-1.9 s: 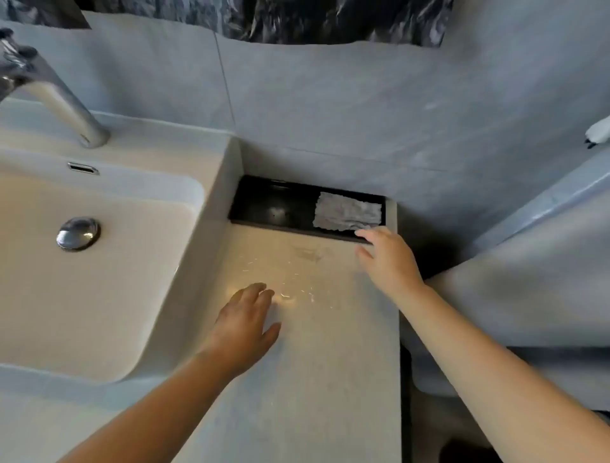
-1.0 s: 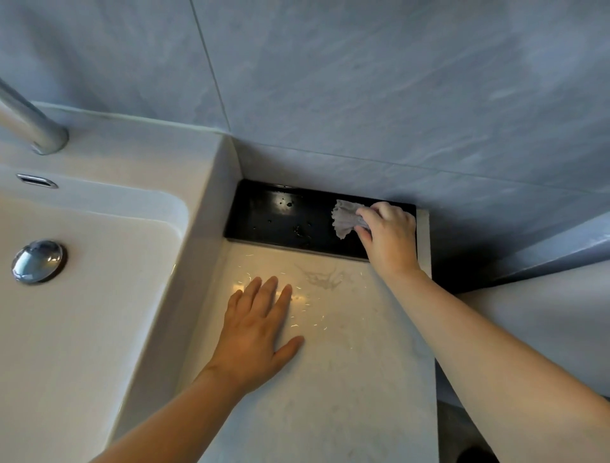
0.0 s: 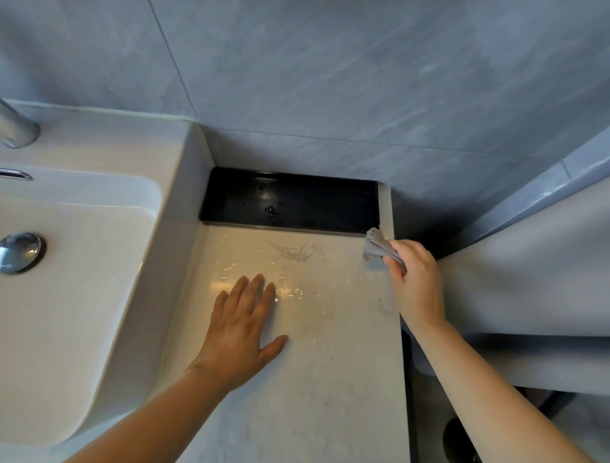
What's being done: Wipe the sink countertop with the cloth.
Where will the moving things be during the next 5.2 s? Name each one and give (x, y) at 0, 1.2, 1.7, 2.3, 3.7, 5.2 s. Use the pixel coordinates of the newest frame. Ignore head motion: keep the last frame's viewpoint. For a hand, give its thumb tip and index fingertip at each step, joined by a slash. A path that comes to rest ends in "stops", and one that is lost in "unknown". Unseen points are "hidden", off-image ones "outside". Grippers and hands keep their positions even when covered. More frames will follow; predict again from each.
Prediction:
small gray cloth: (381, 247) (353, 244) (333, 262) (316, 271) (277, 245) (239, 269)
left hand: (287, 337)/(271, 280) (280, 334)/(268, 283) (259, 332)/(244, 295) (239, 350)/(217, 311) (221, 389)/(198, 350) (219, 390)/(196, 348)
right hand: (387, 258)/(387, 243) (358, 252)/(359, 237) (341, 268)/(341, 253) (325, 278)/(324, 263) (286, 250)/(281, 237) (251, 272)/(248, 257)

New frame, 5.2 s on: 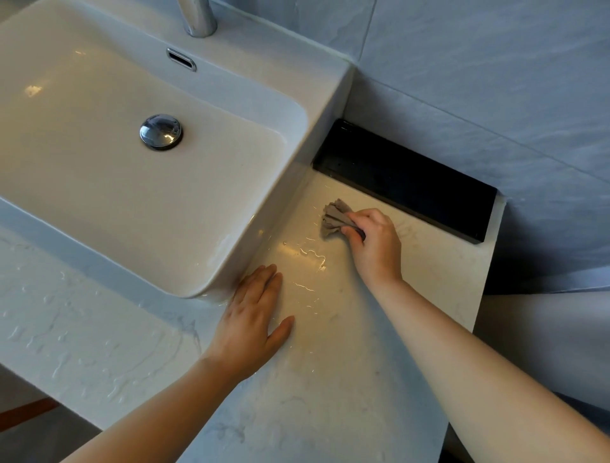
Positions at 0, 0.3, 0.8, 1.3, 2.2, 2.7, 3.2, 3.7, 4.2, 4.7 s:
small gray cloth: (338, 220) (314, 264) (333, 179) (296, 229) (303, 195) (264, 265) (309, 245) (271, 313) (342, 285) (320, 324)
left hand: (293, 317)/(278, 273) (276, 338)/(259, 297) (256, 343)/(245, 308) (253, 346)/(246, 307) (250, 345)/(245, 308) (214, 367)/(210, 325) (212, 374)/(207, 327) (212, 376)/(207, 328) (213, 384)/(205, 331) (217, 381)/(206, 328)
right hand: (347, 227)/(347, 212) (324, 272)/(321, 257) (338, 186)/(337, 178) (307, 238)/(304, 226) (307, 205)/(305, 200) (273, 274)/(272, 262) (316, 253)/(312, 238) (281, 324)/(283, 309) (348, 295)/(352, 278) (329, 337)/(333, 321)

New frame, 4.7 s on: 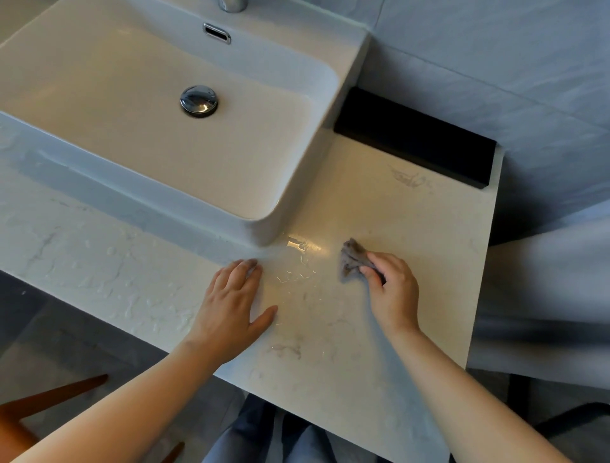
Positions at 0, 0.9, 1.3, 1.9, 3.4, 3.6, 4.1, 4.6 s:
small gray cloth: (356, 260) (406, 245) (374, 309) (432, 262) (424, 328) (417, 354) (460, 337) (395, 392)
left hand: (276, 304)/(256, 268) (318, 342)/(299, 300) (317, 342)/(298, 302) (326, 340)/(301, 295) (347, 367)/(321, 319) (344, 370)/(319, 320) (332, 410)/(318, 354) (302, 400)/(291, 340)
right hand: (365, 269)/(366, 257) (414, 253)/(414, 240) (385, 318)/(382, 304) (442, 271)/(442, 259) (433, 342)/(436, 326) (429, 370)/(428, 351) (466, 351)/(470, 335) (403, 408)/(408, 388)

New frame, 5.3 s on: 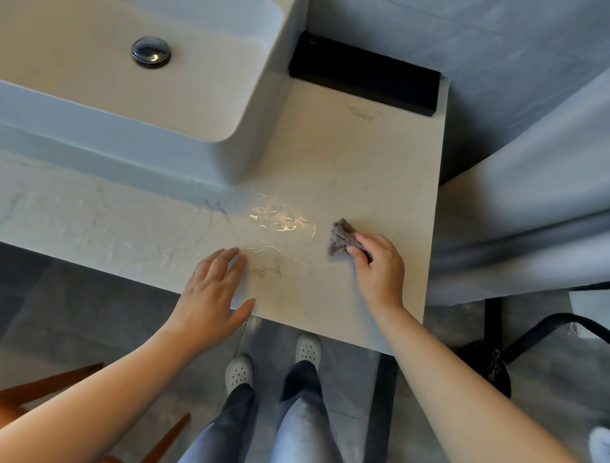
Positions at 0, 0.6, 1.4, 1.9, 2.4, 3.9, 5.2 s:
small gray cloth: (345, 239) (342, 201) (280, 262) (297, 180) (264, 230) (251, 177) (382, 295)
left hand: (256, 297)/(240, 259) (248, 293)/(230, 257) (243, 287)/(228, 252) (207, 268)/(178, 229) (200, 274)/(173, 232) (203, 274)/(173, 234) (279, 338)/(274, 279)
right hand: (351, 248)/(353, 236) (349, 207)/(349, 196) (292, 267)/(288, 253) (305, 189)/(305, 181) (272, 236)/(271, 223) (259, 187)/(259, 191) (389, 279)/(382, 276)

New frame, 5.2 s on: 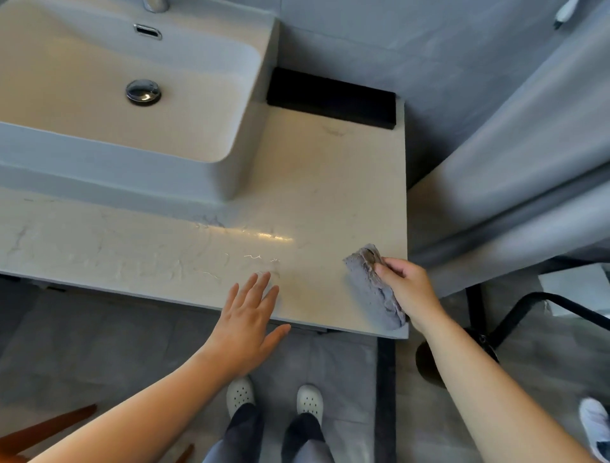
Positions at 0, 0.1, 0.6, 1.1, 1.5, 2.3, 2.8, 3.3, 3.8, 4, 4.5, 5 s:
small gray cloth: (372, 281) (381, 266) (387, 246) (383, 265) (369, 320) (342, 281) (340, 254) (298, 258) (270, 284) (292, 220) (260, 250) (239, 267)
left hand: (289, 324)/(277, 278) (302, 323)/(286, 278) (318, 326)/(296, 290) (313, 337)/(294, 290) (315, 337)/(295, 290) (256, 332)/(234, 294) (242, 327)/(213, 279) (238, 329)/(213, 279) (195, 303)/(175, 262) (185, 300)/(161, 261) (181, 307)/(163, 263) (172, 308)/(162, 264)
right hand: (376, 265)/(370, 264) (388, 246)/(387, 239) (385, 278)/(387, 252) (387, 288)/(384, 273) (377, 344)/(373, 330) (347, 299)/(343, 287) (351, 263)/(351, 247) (305, 276)/(301, 267) (285, 288)/(283, 273) (301, 232)/(300, 220) (265, 267)/(264, 258) (250, 287)/(248, 273)

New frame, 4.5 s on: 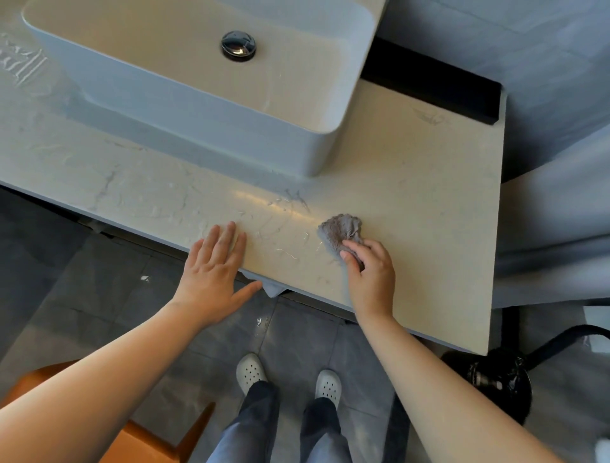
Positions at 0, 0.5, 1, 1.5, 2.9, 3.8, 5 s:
small gray cloth: (342, 235) (327, 250) (339, 189) (288, 264) (291, 182) (242, 267) (229, 214)
left hand: (261, 280)/(242, 231) (253, 279)/(242, 232) (252, 279)/(242, 228) (251, 280)/(242, 228) (261, 264)/(242, 223) (194, 242)/(166, 196) (193, 250)/(168, 198)
right hand: (345, 253)/(344, 243) (336, 273)/(335, 258) (342, 207)/(341, 197) (301, 282)/(296, 269) (312, 194)/(305, 185) (262, 280)/(253, 269) (249, 227)/(240, 220)

